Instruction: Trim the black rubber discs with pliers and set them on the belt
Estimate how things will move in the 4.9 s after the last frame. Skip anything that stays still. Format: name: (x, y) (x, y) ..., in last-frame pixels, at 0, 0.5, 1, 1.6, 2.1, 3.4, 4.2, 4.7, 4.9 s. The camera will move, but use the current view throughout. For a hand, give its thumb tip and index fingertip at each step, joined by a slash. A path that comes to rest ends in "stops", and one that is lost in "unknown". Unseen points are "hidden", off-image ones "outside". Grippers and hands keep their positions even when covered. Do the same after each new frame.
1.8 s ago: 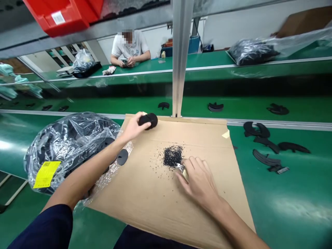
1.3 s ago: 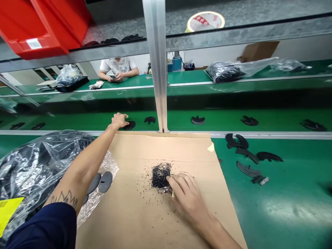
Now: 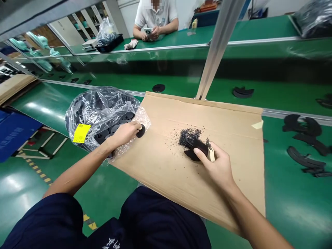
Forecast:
black rubber disc: (141, 131) (192, 140) (187, 138) (186, 143) (185, 141) (188, 146) stops
curved black rubber piece: (197, 151) (195, 155) (195, 159) (195, 164) stops
left hand: (138, 130)/(138, 131) (187, 132)/(190, 138) (185, 139)/(186, 132) (189, 147)/(189, 139) (187, 145)/(187, 137) (188, 148)/(190, 143) stops

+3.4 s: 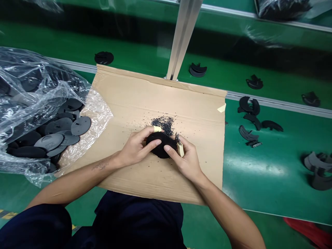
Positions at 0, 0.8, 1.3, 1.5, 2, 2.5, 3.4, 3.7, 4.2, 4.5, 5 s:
small pliers with yellow handles: (179, 146) (179, 147) (179, 147) (179, 147) (179, 148) (180, 147) (178, 149) (181, 157) (180, 154) (179, 154) (187, 145)
left hand: (160, 140)/(162, 133) (160, 141)/(161, 134) (160, 141)/(161, 135) (160, 141)/(161, 134) (160, 141)/(161, 135) (159, 138)/(159, 131) (164, 150)/(163, 144) (162, 155)/(166, 141) (161, 148)/(167, 139) (161, 147)/(164, 140) (162, 147)/(163, 140)
right hand: (163, 144)/(165, 142) (163, 144)/(166, 144) (164, 144)/(165, 142) (164, 144)/(166, 142) (164, 145)/(166, 143) (164, 144)/(166, 143) (164, 147)/(166, 145) (170, 151)/(165, 149) (168, 148)/(165, 147) (168, 147)/(164, 147) (176, 140)/(173, 136)

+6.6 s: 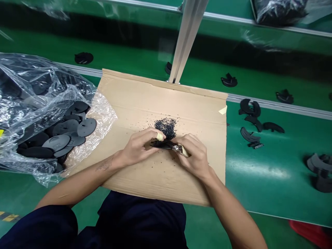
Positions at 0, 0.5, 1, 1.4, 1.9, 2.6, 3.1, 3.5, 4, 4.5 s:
small pliers with yellow handles: (180, 149) (180, 144) (177, 147) (176, 149) (179, 145) (179, 154) (183, 152) (183, 152) (183, 150) (188, 141)
black rubber disc: (162, 145) (164, 146) (165, 149) (166, 152) (164, 148) (164, 147) (151, 110) (126, 48) (109, 60) (109, 60)
curved black rubber piece: (169, 68) (169, 68) (169, 68) (169, 68) (169, 68) (169, 68) (169, 68) (169, 68) (163, 65) (167, 130)
left hand: (163, 144)/(164, 141) (159, 142)/(167, 139) (162, 146)/(167, 143) (162, 147)/(169, 146) (163, 148)/(169, 142) (166, 152)/(170, 140) (149, 108)/(154, 110) (121, 53)/(126, 54) (162, 67)/(163, 60) (163, 124)/(163, 119)
right hand: (176, 143)/(171, 143) (180, 140)/(174, 137) (179, 141)/(171, 137) (176, 143)/(171, 139) (182, 140)/(173, 140) (175, 146)/(170, 146) (178, 143)/(174, 143) (185, 142)/(177, 144) (184, 142)/(176, 140) (175, 137)/(173, 129)

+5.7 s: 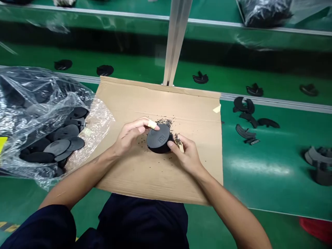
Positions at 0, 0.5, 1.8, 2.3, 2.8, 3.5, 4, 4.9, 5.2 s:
small pliers with yellow handles: (179, 144) (175, 146) (174, 150) stops
black rubber disc: (158, 136) (157, 138) (155, 141) stops
left hand: (148, 126)/(157, 129) (155, 138)/(166, 128) (160, 143)/(163, 132) (160, 143)/(162, 135) (159, 144)/(163, 136) (159, 144)/(164, 136) (160, 143)/(164, 138) (160, 143)/(161, 136) (162, 145)/(161, 139)
right hand: (167, 140)/(176, 148) (163, 142)/(169, 150) (162, 145)/(167, 151) (163, 145)/(167, 152) (163, 146)/(167, 151) (164, 145)/(167, 151) (164, 146)/(167, 151) (164, 144)/(166, 147) (163, 145)/(166, 148)

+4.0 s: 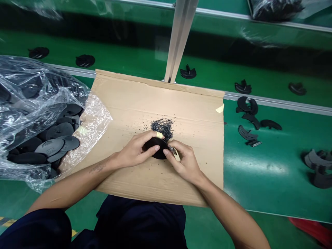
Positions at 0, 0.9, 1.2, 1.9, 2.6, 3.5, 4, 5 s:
small pliers with yellow handles: (175, 153) (177, 151) (177, 152) (178, 149) (177, 152) (179, 165) (179, 162) (176, 160)
black rubber disc: (156, 147) (156, 147) (157, 148) (157, 147) (157, 148) (157, 155) (157, 153) (155, 151)
left hand: (160, 146)/(164, 140) (161, 145)/(161, 138) (162, 147)/(161, 140) (161, 144)/(162, 134) (162, 146)/(164, 142) (160, 161)/(167, 145) (160, 159)/(165, 149) (162, 153)/(162, 150)
right hand: (164, 148)/(167, 154) (164, 147)/(167, 149) (163, 148)/(167, 150) (162, 147)/(168, 150) (162, 148)/(165, 149) (169, 155)/(163, 153) (167, 155)/(164, 154) (165, 154)/(162, 154)

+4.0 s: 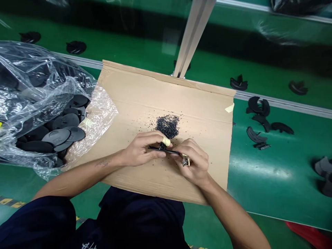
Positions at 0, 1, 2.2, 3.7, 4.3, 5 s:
small pliers with yellow handles: (186, 160) (183, 159) (189, 148) (185, 151) (183, 161) (189, 149)
black rubber disc: (163, 150) (162, 148) (161, 140) (166, 143) (165, 149) (159, 139)
left hand: (168, 156)/(172, 147) (169, 150)/(169, 147) (163, 134)/(165, 133) (163, 140)/(173, 130) (165, 153)/(174, 143) (166, 142)/(164, 136)
right hand: (174, 153)/(170, 152) (171, 152)/(169, 151) (173, 144)/(176, 143) (168, 147)/(171, 141) (172, 152)/(168, 149) (175, 144)/(176, 139)

